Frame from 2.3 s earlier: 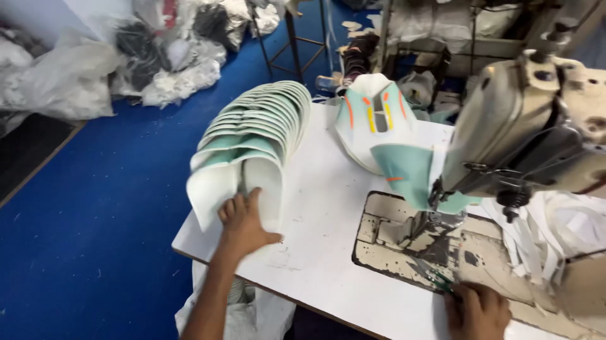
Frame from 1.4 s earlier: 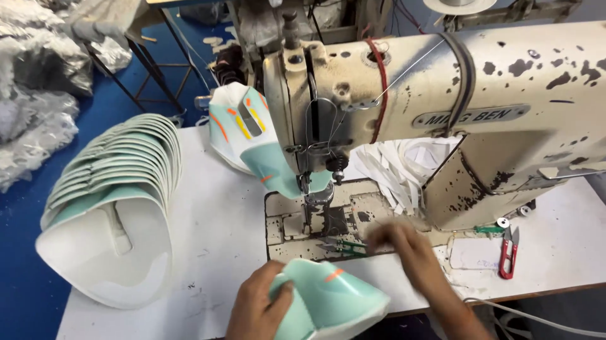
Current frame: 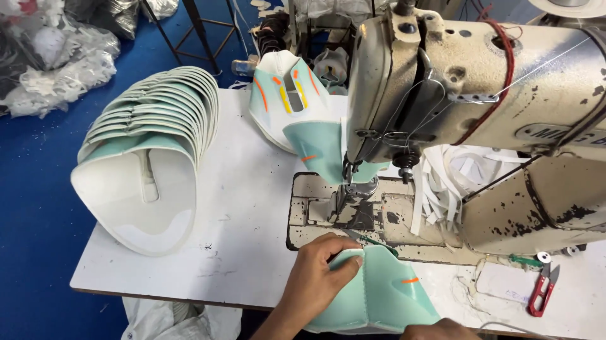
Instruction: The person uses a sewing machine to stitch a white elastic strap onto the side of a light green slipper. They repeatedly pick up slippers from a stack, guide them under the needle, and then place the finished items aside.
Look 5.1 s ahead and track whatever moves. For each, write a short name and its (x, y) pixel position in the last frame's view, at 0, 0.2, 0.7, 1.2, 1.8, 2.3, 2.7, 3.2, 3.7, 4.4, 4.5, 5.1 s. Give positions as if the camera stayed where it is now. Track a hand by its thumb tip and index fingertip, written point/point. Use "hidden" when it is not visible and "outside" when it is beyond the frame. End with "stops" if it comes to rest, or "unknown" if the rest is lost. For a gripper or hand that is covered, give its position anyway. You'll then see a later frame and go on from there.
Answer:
light green and white slipper upper: (374, 293) (372, 295) (357, 304) (365, 311) (367, 314) (343, 230) (346, 230) (354, 222) (360, 234) (362, 231) (358, 230) (353, 228)
white elastic strap: hidden hidden (375, 305) (374, 307) (373, 310) (350, 232) (351, 226) (356, 222) (360, 225) (349, 211) (348, 214) (340, 219)
left hand: (358, 260)/(357, 249) (356, 263)/(357, 254) (360, 264)/(365, 258) (366, 272)/(363, 269) (371, 285)/(366, 279) (339, 191)/(337, 192) (340, 184)/(335, 189) (346, 182)/(345, 179) (348, 187)/(345, 184) (327, 210)/(353, 186) (332, 214)/(358, 193) (335, 215)/(338, 197)
right hand: outside outside (374, 280)/(377, 267) (381, 276)/(404, 262) (381, 280)/(384, 269) (353, 192)/(375, 177) (348, 178)/(356, 168) (443, 205)/(463, 194) (577, 220)/(605, 220) (371, 210)/(358, 196) (370, 211)/(353, 198) (357, 225)/(348, 227)

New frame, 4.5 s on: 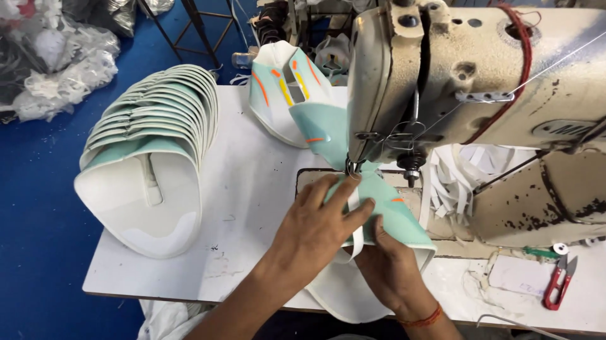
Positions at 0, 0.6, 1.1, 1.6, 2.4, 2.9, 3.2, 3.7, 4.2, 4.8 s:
light green and white slipper upper: (367, 238) (368, 226) (376, 200) (389, 218) (391, 218) (378, 232) (410, 227) (400, 193) (398, 192) (390, 195)
white elastic strap: (356, 222) (358, 216) (361, 193) (365, 224) (379, 234) (381, 220) (397, 190) (377, 170) (387, 167) (379, 165)
left hand: (340, 222)/(367, 199) (342, 222)/(346, 204) (350, 221)/(352, 197) (343, 215)/(353, 197) (347, 218)/(355, 195) (319, 193)/(323, 180) (360, 177)/(357, 188) (354, 183)/(355, 194) (353, 180)/(361, 190) (350, 173)/(357, 186)
right hand: (380, 215)/(361, 201) (366, 228)/(357, 230) (370, 217)/(353, 212) (371, 192)/(350, 196) (381, 176)/(350, 188) (393, 255)/(420, 205) (461, 171)/(468, 152) (385, 217)/(399, 164) (363, 239)/(377, 174) (362, 231)/(374, 171)

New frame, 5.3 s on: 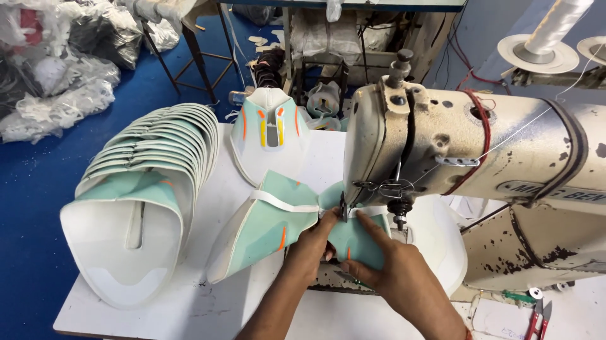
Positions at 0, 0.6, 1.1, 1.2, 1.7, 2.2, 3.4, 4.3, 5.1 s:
light green and white slipper upper with strap: (265, 227) (265, 227) (274, 290) (279, 295) (265, 304) (242, 118) (239, 97) hidden hidden
light green and white slipper upper: (374, 236) (370, 239) (346, 215) (346, 215) (346, 215) (346, 215) (312, 182) (322, 191) (313, 197)
light green and white slipper upper: (123, 241) (123, 241) (123, 241) (123, 241) (123, 241) (123, 241) (123, 241) (123, 241) (126, 261)
white elastic strap: (369, 212) (355, 226) (343, 238) (343, 238) (343, 238) (343, 238) (340, 215) hidden (331, 186)
green thread snips: (368, 280) (368, 280) (359, 288) (357, 289) (342, 265) (360, 282) stops
left hand: (334, 209)/(342, 218) (336, 218)/(341, 235) (366, 280)/(338, 241) (348, 265)/(317, 231) (328, 279)/(328, 259) (223, 159)/(183, 146) (325, 217)/(332, 235) (334, 216)/(337, 235) (186, 290)/(151, 245)
right hand: (341, 266)/(358, 207) (361, 266)/(370, 213) (369, 297)/(372, 284) (367, 297)/(367, 283) (345, 275)/(345, 284) (357, 294)/(366, 284) (382, 266)/(351, 226) (554, 284)/(594, 286) (350, 338)/(351, 327)

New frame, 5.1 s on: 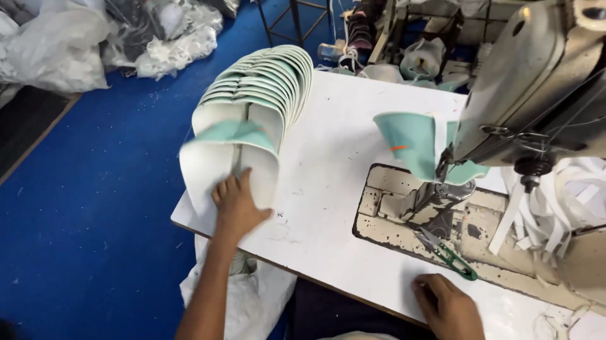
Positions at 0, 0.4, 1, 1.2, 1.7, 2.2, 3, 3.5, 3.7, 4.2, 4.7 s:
light green and white slipper upper: (230, 175) (411, 252) (440, 298) (435, 289) (454, 283) (439, 307) (452, 319) (439, 256) (430, 214) (431, 208) (446, 219)
white elastic strap: hidden hidden hidden (512, 188) outside (454, 329) (445, 323) (434, 275) (428, 242) (427, 227) (439, 228)
left hand: (270, 213)/(246, 168) (398, 303)/(401, 293) (398, 264)/(397, 247) (402, 261)/(403, 232) (419, 250)/(418, 239) (442, 280)/(450, 272) (453, 285)/(449, 280) (434, 232)/(436, 229) (426, 191)/(424, 192) (426, 175)/(423, 176) (432, 183)/(430, 176)
right hand: (416, 289)/(419, 280) (460, 290)/(460, 252) (505, 242)/(486, 222) (488, 235)/(477, 223) (572, 335)/(573, 330) (451, 294)/(466, 288) (461, 297)/(462, 286) (453, 239)/(469, 231) (436, 195)/(462, 187) (437, 177)/(445, 179) outside

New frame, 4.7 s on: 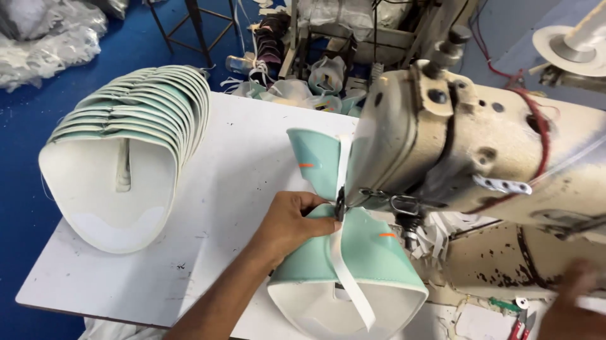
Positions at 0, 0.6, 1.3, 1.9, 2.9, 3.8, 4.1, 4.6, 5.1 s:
light green and white slipper upper: (322, 161) (322, 161) (322, 161) (322, 161) (322, 161) (322, 161) (322, 161) (322, 161) (242, 209)
light green and white slipper upper: (346, 274) (359, 276) (357, 286) (354, 254) (344, 278) (365, 233) (361, 229) (359, 223) (344, 213)
white elastic strap: (346, 274) (347, 253) (328, 286) (333, 263) (334, 255) (365, 212) (326, 205) (322, 208) (342, 221)
left hand: (336, 227)/(335, 218) (321, 246)/(321, 208) (321, 254)/(331, 236) (329, 260)/(334, 239) (315, 202)/(311, 201) (336, 216)/(334, 225) (330, 206)/(332, 216) (331, 211)/(333, 220) (337, 250)/(321, 211)
right hand: (510, 300)/(534, 290) (377, 296)/(352, 269) (354, 267)/(329, 256) (347, 252)/(332, 252) (398, 270)/(416, 245) (333, 265)/(355, 208) (333, 254)/(354, 212) (342, 259)/(356, 206) (350, 280)/(355, 260)

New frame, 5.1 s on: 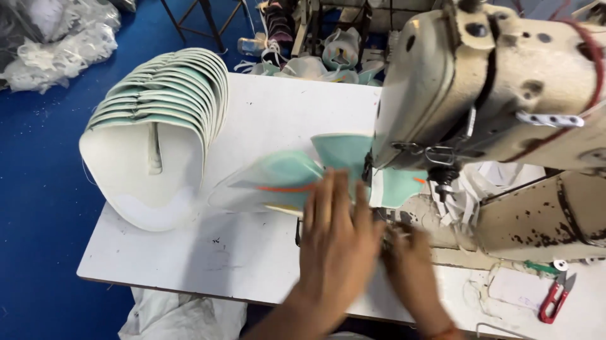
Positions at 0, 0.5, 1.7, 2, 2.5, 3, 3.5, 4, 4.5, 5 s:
light green and white slipper upper: (275, 184) (277, 248) (285, 283) (196, 62) hidden hidden hidden hidden hidden hidden
light green and white slipper upper: (365, 170) (365, 170) (365, 170) (365, 170) (351, 169) (350, 166) (347, 158) (336, 152) (332, 150) (340, 156)
white elastic strap: (377, 187) (377, 187) (377, 187) (377, 187) (366, 168) (365, 176) (367, 178) (364, 188) hidden hidden
green thread snips: (388, 241) (380, 237) (383, 253) (384, 257) (394, 268) stops
left hand: (377, 219)/(359, 180) (353, 223)/(347, 219) (186, 209)/(191, 194) (229, 165)/(237, 158) (356, 191)/(359, 212) (360, 193)/(362, 202) (359, 191)/(357, 204) (351, 179)/(354, 191) (354, 178)/(360, 188) (335, 184)/(335, 192)
right hand: (386, 251)/(391, 231) (384, 241)/(379, 242) (397, 281)/(400, 261) (386, 260)/(396, 236) (383, 213)/(383, 189) (380, 221)/(376, 196) (378, 214)/(379, 197) (378, 198)/(380, 182) (545, 246)/(568, 241) unknown

